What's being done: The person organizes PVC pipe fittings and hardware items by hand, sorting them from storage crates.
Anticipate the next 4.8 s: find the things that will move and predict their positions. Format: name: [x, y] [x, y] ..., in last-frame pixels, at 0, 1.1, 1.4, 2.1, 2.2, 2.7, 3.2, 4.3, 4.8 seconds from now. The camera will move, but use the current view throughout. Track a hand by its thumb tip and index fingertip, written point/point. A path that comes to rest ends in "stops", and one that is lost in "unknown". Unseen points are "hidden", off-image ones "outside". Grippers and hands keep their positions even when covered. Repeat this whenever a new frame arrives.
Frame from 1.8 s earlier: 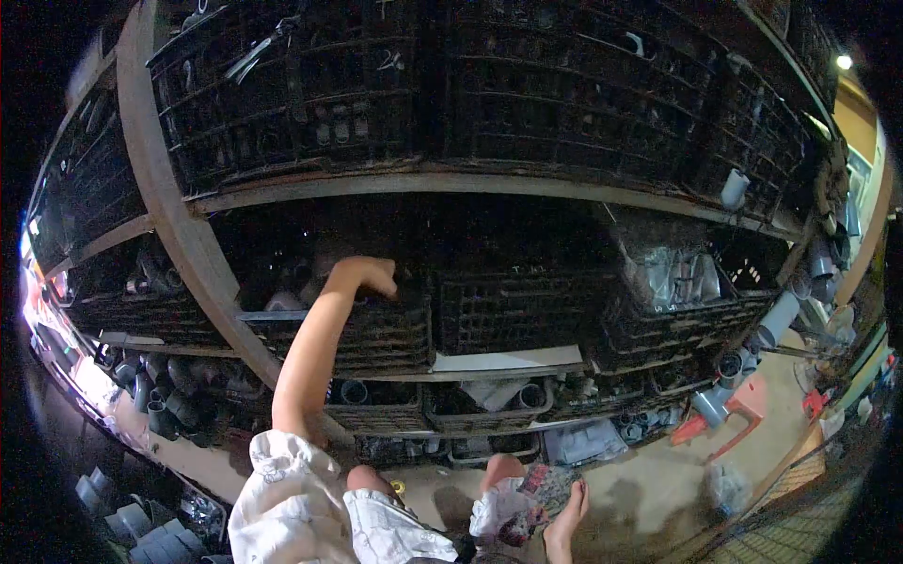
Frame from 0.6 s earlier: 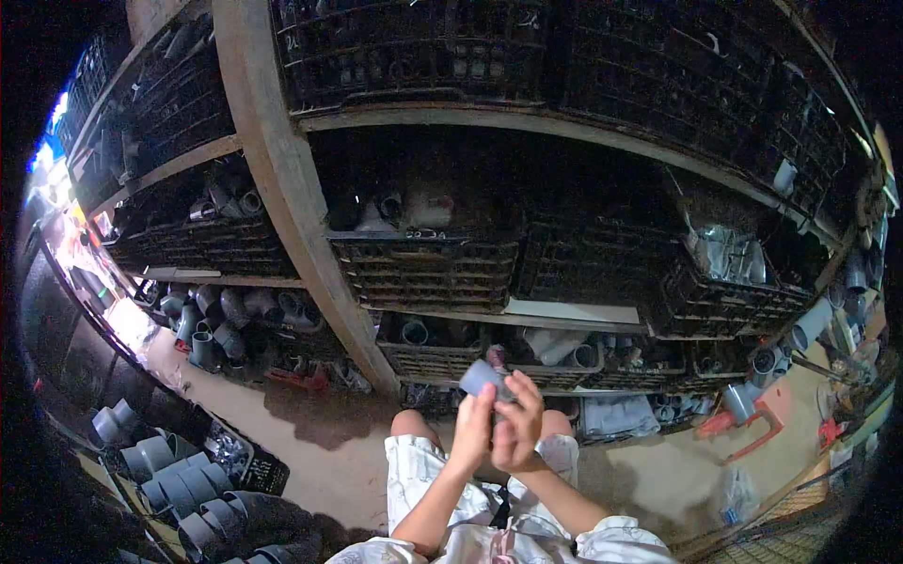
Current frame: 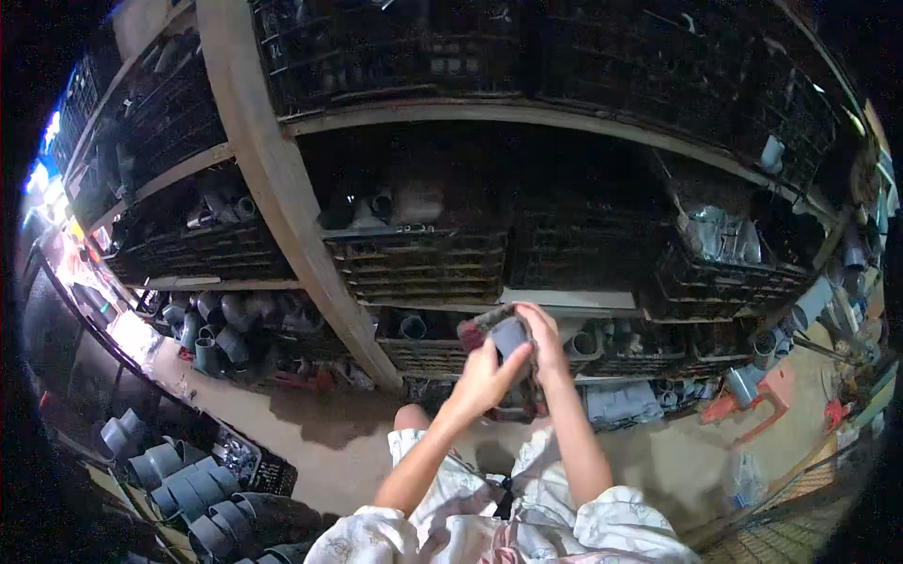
gray PVC elbow fitting: [509, 343] [538, 336] [522, 320] [487, 322] [510, 338] [504, 334] [521, 335] [522, 364] [509, 361]
gray-green and red patterned rag: [488, 326] [548, 355] [575, 314] [520, 354] [541, 362] [527, 380] [540, 376] [553, 395] [529, 392]
left hand: [516, 343]/[504, 332] [531, 363]/[523, 301] [518, 347]/[501, 289] [506, 327]/[482, 292] [526, 346]/[505, 307] [517, 336]/[497, 302] [534, 349]/[515, 297] [525, 388]/[527, 336] [520, 377]/[511, 340]
right hand: [532, 312]/[518, 307] [590, 286]/[557, 280] [616, 279]/[598, 263] [519, 359]/[538, 321] [537, 342]/[549, 319] [530, 371]/[532, 358] [561, 358]/[562, 349] [524, 330]/[528, 318] [526, 334]/[528, 312]

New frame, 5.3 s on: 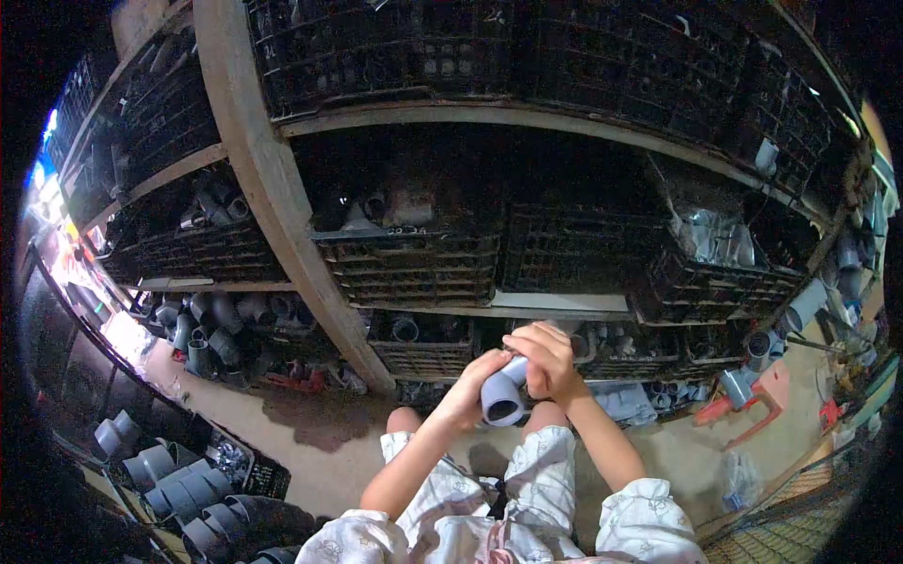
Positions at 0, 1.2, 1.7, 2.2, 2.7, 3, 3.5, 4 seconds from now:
gray PVC elbow fitting: [504, 391] [482, 361] [484, 390] [479, 371] [485, 376] [484, 354] [481, 288] [471, 282]
gray-green and red patterned rag: hidden [511, 354] [525, 383] [501, 383] [510, 387] [497, 390] [506, 323] [547, 304]
left hand: [505, 353]/[514, 359] [495, 369]/[485, 340] [495, 406]/[506, 345] [490, 389]/[478, 327] [484, 393]/[487, 337] [481, 373]/[480, 323] [490, 304]/[472, 272] [487, 287]/[468, 266]
right hand: [523, 354]/[511, 338] [514, 355]/[512, 326] [519, 335]/[523, 321] [501, 359]/[497, 339] [512, 373]/[511, 360] [506, 367]/[507, 356] [519, 274]/[517, 265] [583, 260]/[583, 253]

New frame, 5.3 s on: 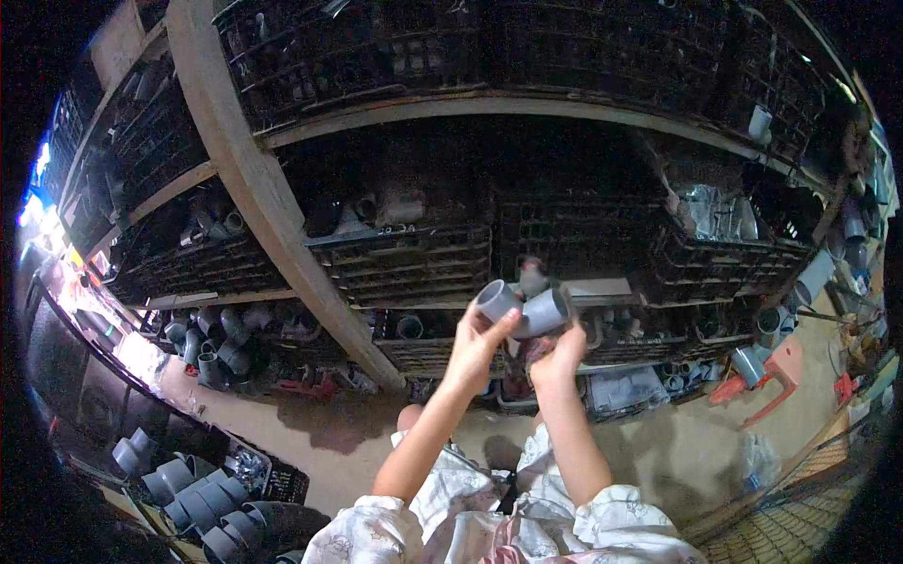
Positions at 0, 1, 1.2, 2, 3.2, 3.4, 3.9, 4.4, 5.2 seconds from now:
gray PVC elbow fitting: [522, 316] [511, 270] [521, 290] [486, 303] [491, 307] [489, 301] [478, 307] [495, 310] [482, 340]
gray-green and red patterned rag: [533, 286] [534, 308] [552, 270] [550, 300] [505, 378] [514, 381] [499, 380] [501, 375] [520, 350]
left hand: [509, 309]/[498, 291] [508, 278]/[495, 268] [513, 294]/[498, 281] [506, 320]/[488, 281] [495, 327]/[479, 280] [493, 318]/[475, 275] [486, 316]/[469, 280] [495, 318]/[487, 282] [471, 306]/[488, 301]
right hand: [569, 301]/[556, 289] [561, 287]/[557, 277] [574, 273]/[569, 265] [517, 319]/[515, 309] [508, 302]/[494, 293] [509, 304]/[499, 296] [513, 327]/[512, 322] [514, 336]/[516, 333] [533, 330]/[538, 317]

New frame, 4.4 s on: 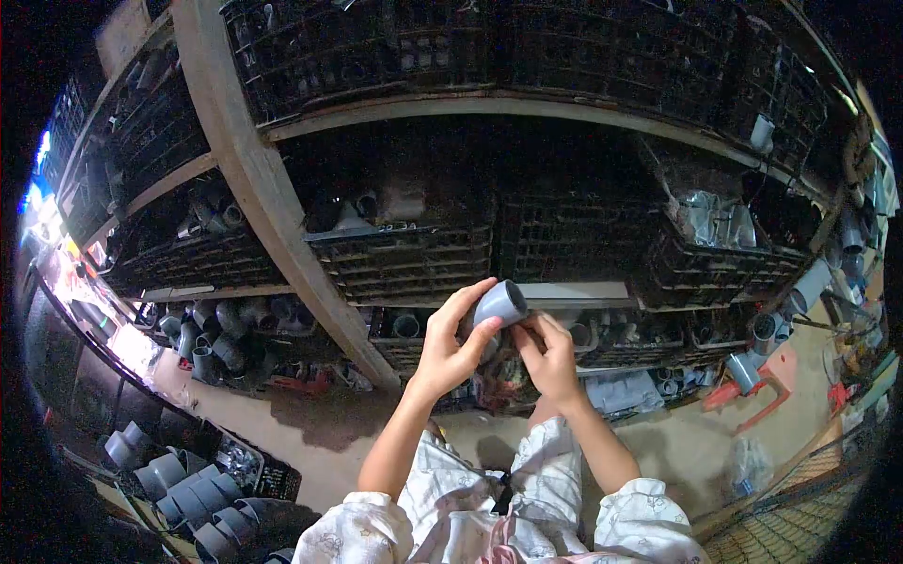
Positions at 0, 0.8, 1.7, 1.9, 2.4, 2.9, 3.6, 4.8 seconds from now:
gray PVC elbow fitting: [497, 310] [482, 340] [479, 348] [477, 346] [484, 353] [496, 352] [491, 332] [472, 330]
gray-green and red patterned rag: [501, 375] [522, 351] [496, 401] [506, 384] [516, 391] [519, 395] [510, 400] [481, 432]
left hand: [497, 318]/[489, 281] [473, 305]/[489, 301] [466, 309]/[490, 312] [464, 304]/[492, 310] [487, 333]/[496, 309] [496, 338]/[505, 309] [496, 341]/[492, 293] [473, 343]/[465, 286]
right hand: [515, 336]/[517, 334] [535, 331]/[541, 318] [504, 349]/[502, 335] [505, 350]/[502, 338] [514, 345]/[515, 334] [523, 347]/[524, 335] [502, 370]/[505, 360] [488, 377]/[487, 369]

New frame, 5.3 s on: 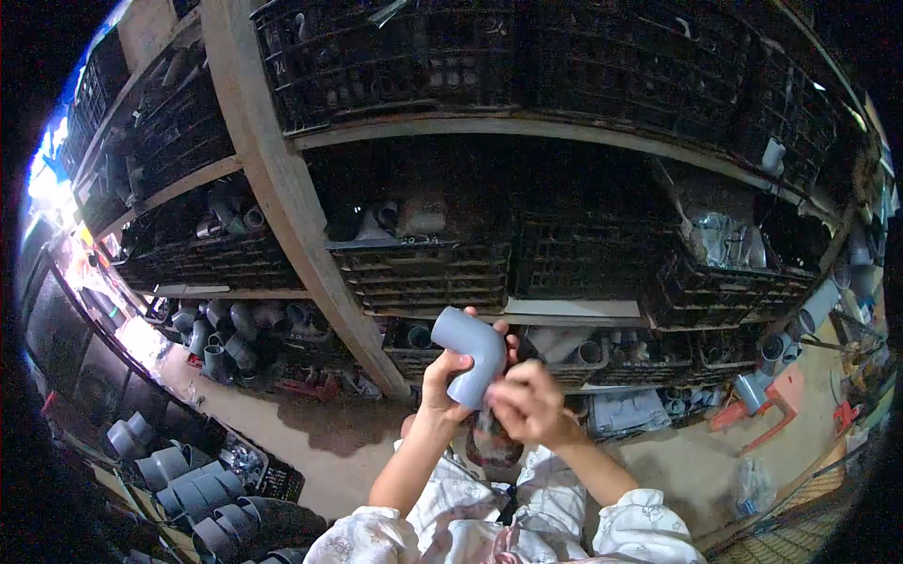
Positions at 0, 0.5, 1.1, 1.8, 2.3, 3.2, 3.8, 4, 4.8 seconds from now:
gray PVC elbow fitting: [477, 350] [487, 338] [486, 301] [528, 258] [538, 267] [561, 308] [542, 285] [545, 318] [541, 300]
gray-green and red patterned rag: [494, 436] [486, 423] [489, 386] [536, 316] [531, 358] [567, 326] [534, 380] [562, 342] [542, 370]
left hand: [466, 362]/[470, 308] [459, 327]/[496, 321] [467, 281]/[501, 282] [507, 230]/[539, 242] [521, 252]/[548, 267] [553, 317]/[544, 289] [537, 300]/[541, 285] [533, 326]/[544, 316] [540, 325]/[543, 313]
right hand: [491, 400]/[491, 389] [488, 393]/[488, 381] [490, 336]/[491, 326] [557, 241]/[556, 236] [581, 269]/[570, 253] [612, 275]/[571, 258] [579, 297]/[541, 298] [582, 295]/[546, 293] [602, 323]/[573, 287]

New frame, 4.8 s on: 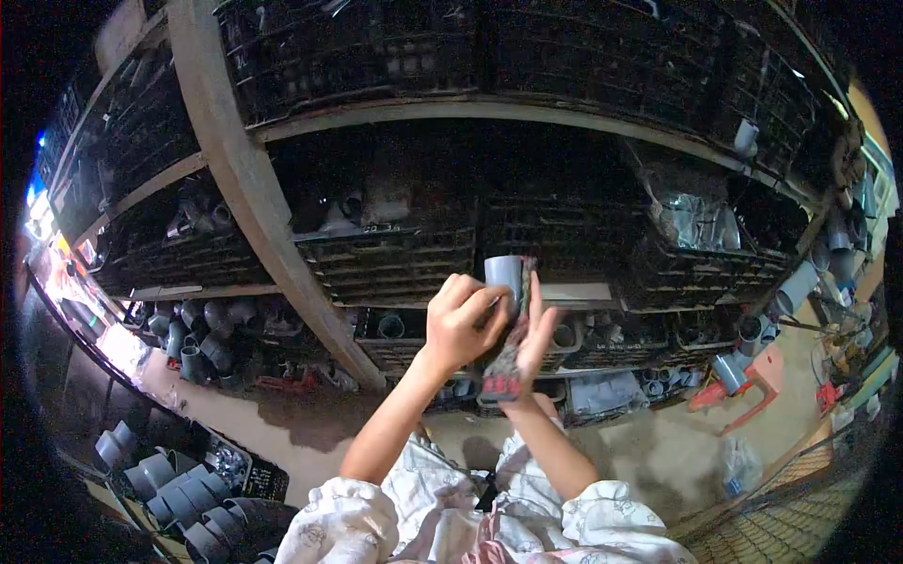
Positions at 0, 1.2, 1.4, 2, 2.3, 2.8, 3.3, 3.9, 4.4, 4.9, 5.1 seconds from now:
gray PVC elbow fitting: [502, 283] [509, 300] [517, 311] [515, 335] [516, 337] [490, 367] [487, 391] [487, 390] [484, 389] [492, 377] [480, 385]
gray-green and red patterned rag: [508, 355] [510, 371] [542, 330] [535, 374] [533, 373] [528, 332] [530, 346] [537, 344] [529, 354] [522, 334] [503, 327]
left hand: [503, 310]/[505, 297] [492, 309]/[482, 325] [498, 315]/[486, 331] [503, 324]/[458, 299] [507, 337]/[487, 318] [445, 321]/[496, 318] [471, 323]/[508, 340] [485, 329]/[499, 347] [479, 331]/[491, 350] [480, 324]/[509, 322] [470, 322]/[497, 329]
right hand: [567, 305]/[536, 270] [550, 298]/[514, 277] [566, 265]/[509, 262] [589, 302]/[531, 303] [589, 308]/[536, 306] [584, 384]/[505, 354] [577, 439]/[511, 380] [573, 448]/[510, 384] [549, 440]/[501, 385] [536, 399]/[489, 351] [511, 414]/[472, 362]

